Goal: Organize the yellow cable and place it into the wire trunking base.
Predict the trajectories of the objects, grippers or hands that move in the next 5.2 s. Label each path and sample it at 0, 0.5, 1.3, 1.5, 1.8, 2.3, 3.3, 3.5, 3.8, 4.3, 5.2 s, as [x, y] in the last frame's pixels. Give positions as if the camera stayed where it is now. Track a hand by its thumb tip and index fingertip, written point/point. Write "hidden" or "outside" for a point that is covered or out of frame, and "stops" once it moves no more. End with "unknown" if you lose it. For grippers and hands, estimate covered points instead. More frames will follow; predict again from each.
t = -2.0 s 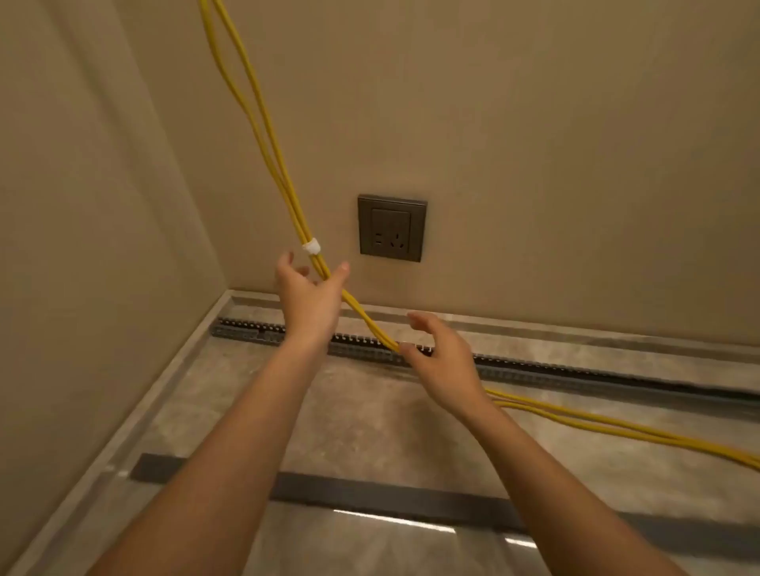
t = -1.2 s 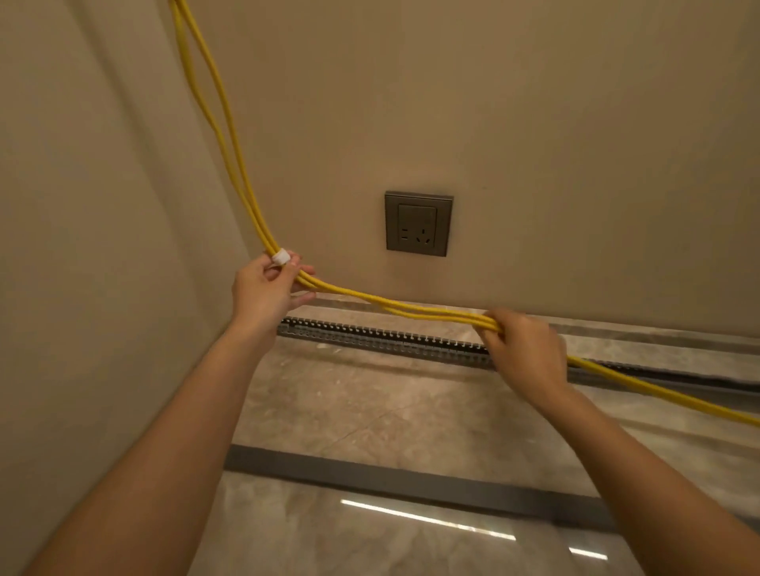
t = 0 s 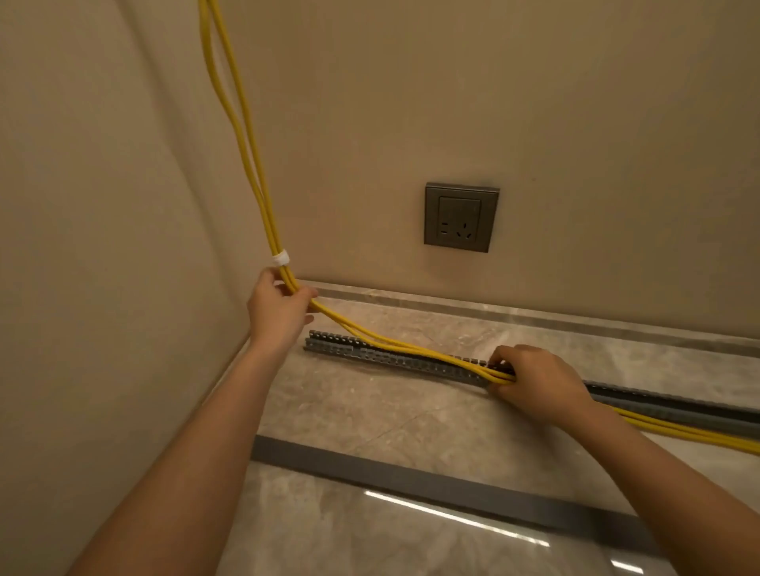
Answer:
yellow cable pair: [457, 362] [432, 343] [428, 317] [433, 335] [429, 322] [419, 359] [499, 387] [495, 387] [499, 387] [502, 389] [514, 389]
gray slotted trunking base: [588, 394] [583, 409] stops
left hand: [307, 288]/[296, 281] [311, 299]/[316, 311] [305, 282]/[310, 291] [312, 292]/[309, 293] [291, 285]/[290, 284] [287, 304]/[287, 314] [294, 323]/[295, 329] [293, 336]/[295, 339] [298, 338]/[297, 343] [297, 334]/[298, 334] [374, 372]/[369, 349]
right hand: [485, 380]/[486, 359] [465, 340]/[458, 332] [460, 319]/[470, 325] [454, 338]/[457, 334] [437, 327]/[441, 321] [438, 367]/[421, 349] [411, 381]/[394, 358] [408, 383]/[395, 360] [412, 388]/[398, 356] [412, 403]/[402, 358] [410, 398]/[403, 352]

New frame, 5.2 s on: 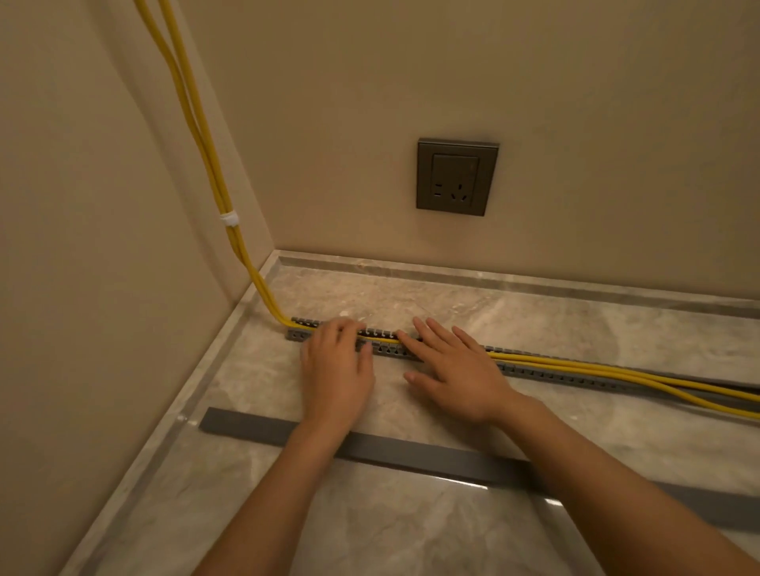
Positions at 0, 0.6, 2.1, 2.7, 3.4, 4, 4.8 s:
yellow cable pair: [511, 357] [485, 359] [485, 368] [488, 367] [492, 370] [508, 366] [550, 369]
left hand: [366, 345]/[360, 321] [439, 365]/[431, 337] [579, 418]/[578, 374] [582, 410]/[578, 369] [604, 404]/[578, 379] [673, 433]/[687, 371] [684, 428]/[677, 374]
right hand: [405, 370]/[396, 323] [509, 369]/[496, 351] [641, 403]/[629, 385] [635, 421]/[622, 379] [676, 439]/[678, 401] outside [754, 426]/outside

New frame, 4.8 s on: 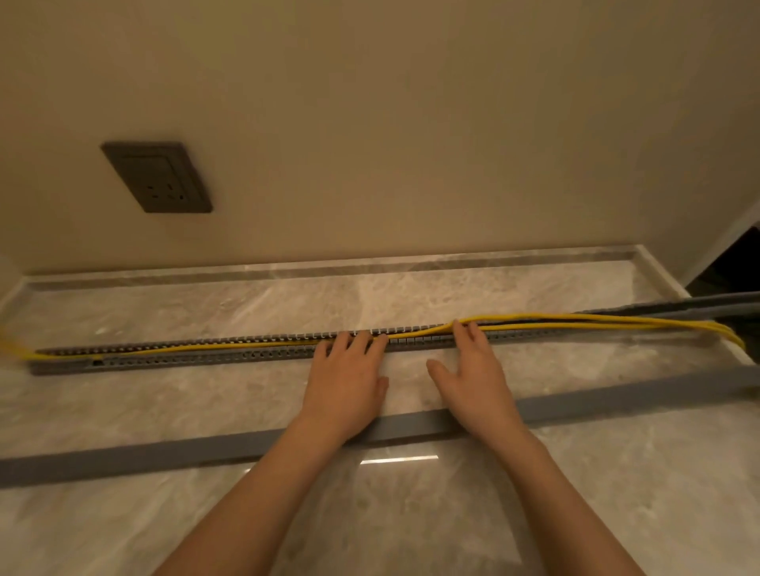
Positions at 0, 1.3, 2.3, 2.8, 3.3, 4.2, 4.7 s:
yellow cable pair: [273, 344] [284, 345] [342, 342] [330, 341] [342, 340] [415, 336] [407, 338]
left hand: [389, 369]/[386, 326] [389, 369]/[384, 328] [521, 348]/[510, 323] [515, 349]/[503, 333] [514, 354]/[507, 332] [580, 309]/[569, 313] [578, 316]/[570, 316]
right hand: [428, 355]/[457, 313] [455, 352]/[452, 326] [537, 340]/[528, 325] [535, 356]/[527, 323] [547, 361]/[531, 321] [619, 308]/[606, 307] [606, 307]/[598, 314]

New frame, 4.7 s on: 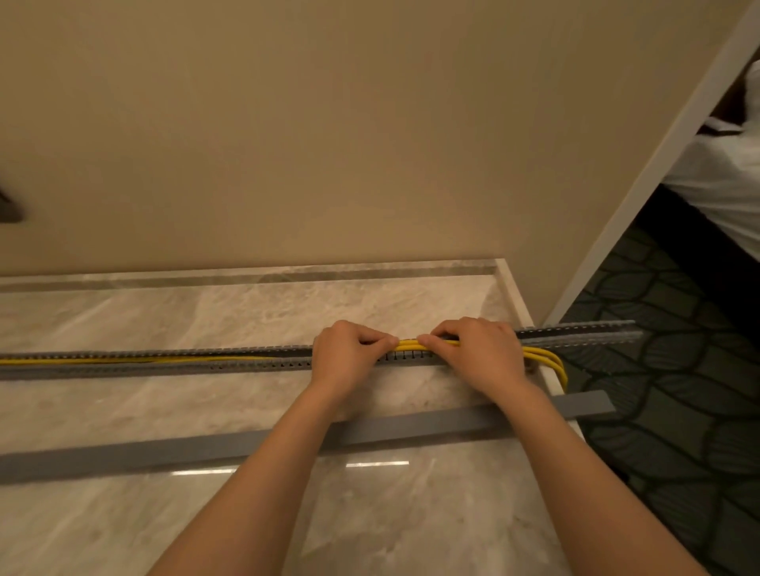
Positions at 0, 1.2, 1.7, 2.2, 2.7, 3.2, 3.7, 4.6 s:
yellow cable pair: [178, 360] [174, 361] [175, 361] [200, 358] [269, 355] stops
left hand: [396, 337]/[394, 336] [401, 360]/[395, 345] [405, 356]/[410, 335] [408, 350]/[413, 336] [477, 372]/[462, 323] [463, 374]/[460, 319] [451, 373]/[461, 322] [426, 369]/[444, 354]
right hand: [419, 328]/[427, 333] [421, 326]/[429, 333] [419, 327]/[421, 335] [465, 345]/[459, 330] [631, 364]/[610, 348] [550, 391]/[546, 380] [574, 384]/[595, 362] [573, 420]/[563, 411]

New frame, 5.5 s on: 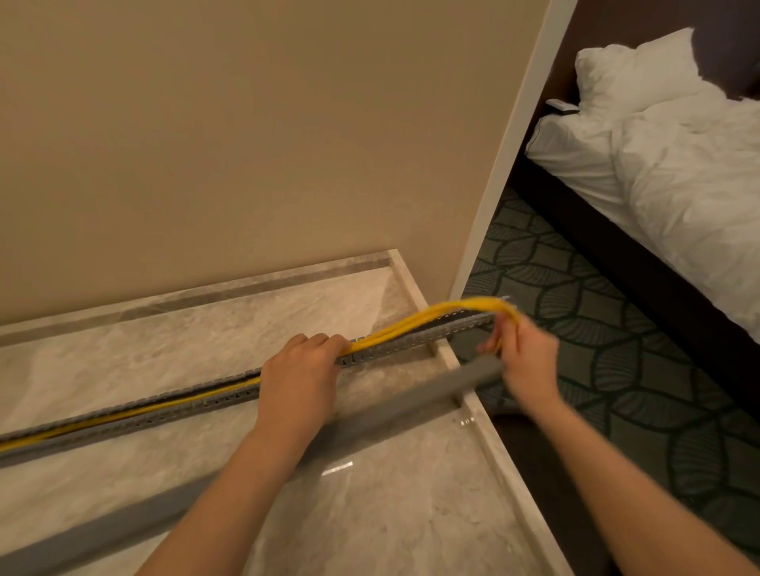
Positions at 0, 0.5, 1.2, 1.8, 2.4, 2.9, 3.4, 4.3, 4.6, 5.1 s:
yellow cable pair: [137, 411] [111, 431] [133, 419] [117, 421] [93, 422] [80, 421] [84, 424] [125, 415] [136, 410] [146, 413]
left hand: [334, 362]/[344, 348] [324, 373]/[337, 349] [324, 377]/[339, 353] [335, 347]/[341, 343] [329, 354]/[331, 346] [329, 359]/[332, 353] [342, 377]/[339, 369] [400, 373]/[399, 332] [401, 380]/[399, 335] [400, 381]/[401, 331]
right hand: [497, 317]/[485, 332] [503, 292]/[501, 299] [501, 290]/[497, 277] [435, 318]/[429, 314] [377, 336]/[384, 336] [376, 339]/[380, 339] [373, 358]/[378, 349] [446, 343]/[443, 323] [437, 336]/[440, 328] [474, 332]/[467, 321]

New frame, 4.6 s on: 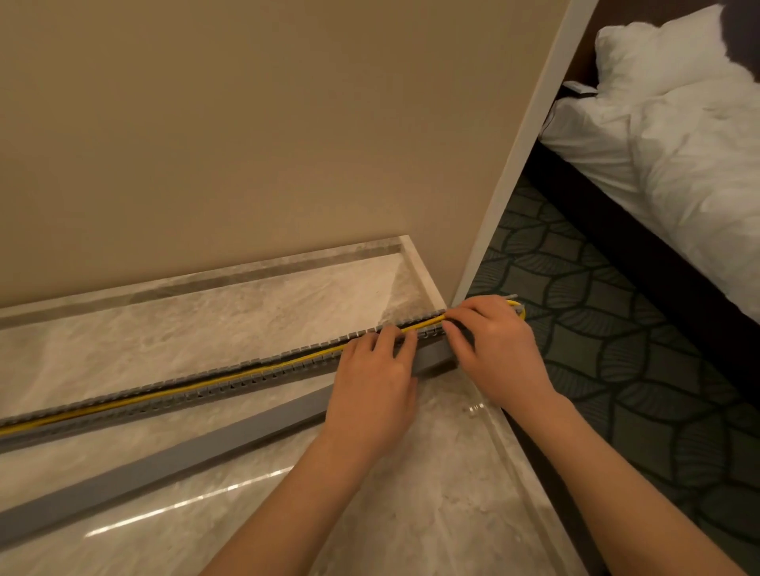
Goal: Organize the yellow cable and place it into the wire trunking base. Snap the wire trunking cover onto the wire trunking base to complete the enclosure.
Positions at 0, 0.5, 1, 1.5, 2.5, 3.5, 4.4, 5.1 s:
yellow cable pair: [148, 395] [158, 394] [146, 395] outside outside stops
flat gray trunking cover: [184, 455] [184, 455] [184, 455] [184, 455] [184, 455] outside outside [69, 384]
left hand: [413, 369]/[411, 323] [411, 370]/[413, 320] [415, 380]/[414, 320] [322, 417]/[318, 363] outside outside outside outside
right hand: [449, 325]/[452, 317] [488, 322]/[481, 310] [483, 331]/[486, 308] [333, 371]/[333, 359] outside outside outside outside

